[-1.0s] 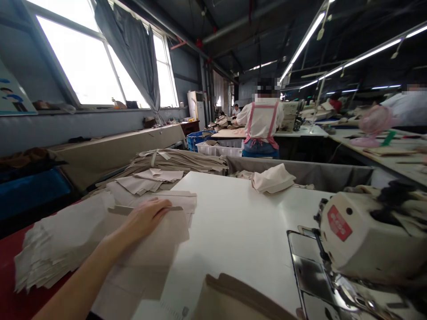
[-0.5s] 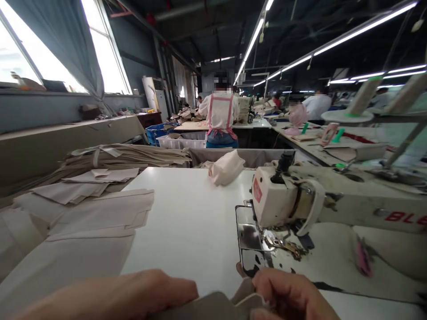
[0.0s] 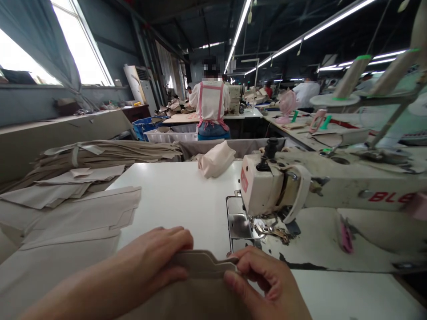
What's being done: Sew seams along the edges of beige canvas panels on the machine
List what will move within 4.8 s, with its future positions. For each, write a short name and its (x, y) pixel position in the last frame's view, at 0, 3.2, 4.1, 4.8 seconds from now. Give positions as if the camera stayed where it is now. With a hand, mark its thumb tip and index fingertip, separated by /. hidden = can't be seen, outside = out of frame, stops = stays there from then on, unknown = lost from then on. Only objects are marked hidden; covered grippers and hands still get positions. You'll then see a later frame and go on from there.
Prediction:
layered beige canvas panels: (193, 292) (205, 245) (210, 247) (211, 244)
left hand: (191, 273)/(193, 261) (262, 260)/(252, 232) (267, 271)/(269, 271) (267, 270)/(271, 270)
right hand: (228, 274)/(240, 293) (266, 239)/(254, 240) (272, 272)/(261, 251) (269, 258)/(258, 266)

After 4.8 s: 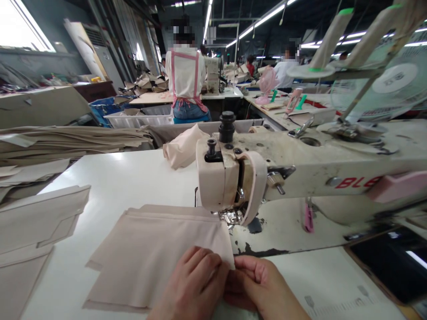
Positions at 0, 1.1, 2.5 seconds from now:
layered beige canvas panels: (159, 256) (154, 250) (174, 270)
left hand: (225, 275)/(230, 272) (212, 240)/(219, 235) (216, 276)/(225, 259)
right hand: (226, 265)/(217, 270) (232, 271)/(219, 271) (228, 275)/(219, 262)

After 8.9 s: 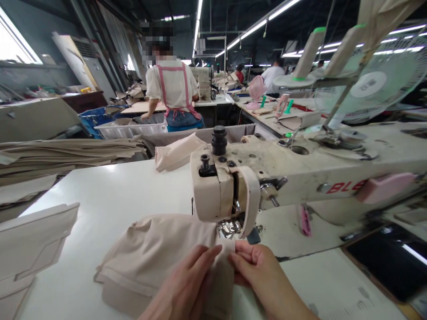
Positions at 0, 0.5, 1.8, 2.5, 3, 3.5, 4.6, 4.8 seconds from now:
layered beige canvas panels: (165, 258) (163, 259) (157, 244) (161, 242) (159, 232) stops
left hand: (210, 271)/(227, 249) (215, 239)/(218, 245) (209, 222)/(210, 219) (223, 254)/(231, 256) (215, 240)/(221, 243) (214, 240)/(218, 248) (212, 232)/(219, 237) (211, 235)/(218, 238)
right hand: (223, 254)/(218, 254) (231, 283)/(220, 245) (239, 272)/(221, 251) (241, 273)/(220, 264) (243, 262)/(220, 246) (243, 268)/(222, 247) (247, 264)/(222, 239) (247, 263)/(222, 239)

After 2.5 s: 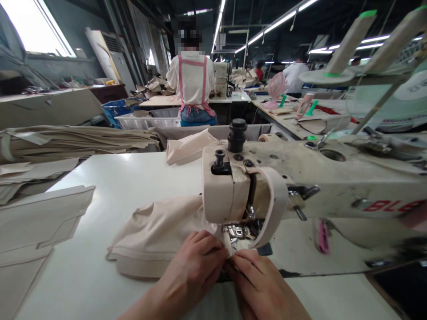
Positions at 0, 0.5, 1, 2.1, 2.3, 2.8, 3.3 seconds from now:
layered beige canvas panels: (163, 236) (163, 225) (163, 227) (161, 225) (161, 225) (161, 226) (159, 228)
left hand: (226, 258)/(234, 261) (218, 241)/(225, 245) (218, 240)/(221, 250) (216, 232)/(223, 239) (215, 235)/(222, 239) (217, 234)/(222, 240) (217, 235)/(221, 246)
right hand: (243, 280)/(221, 267) (246, 269)/(223, 248) (245, 275)/(225, 249) (251, 271)/(226, 241) (251, 271)/(226, 241) (253, 273)/(227, 243) (253, 269)/(227, 238)

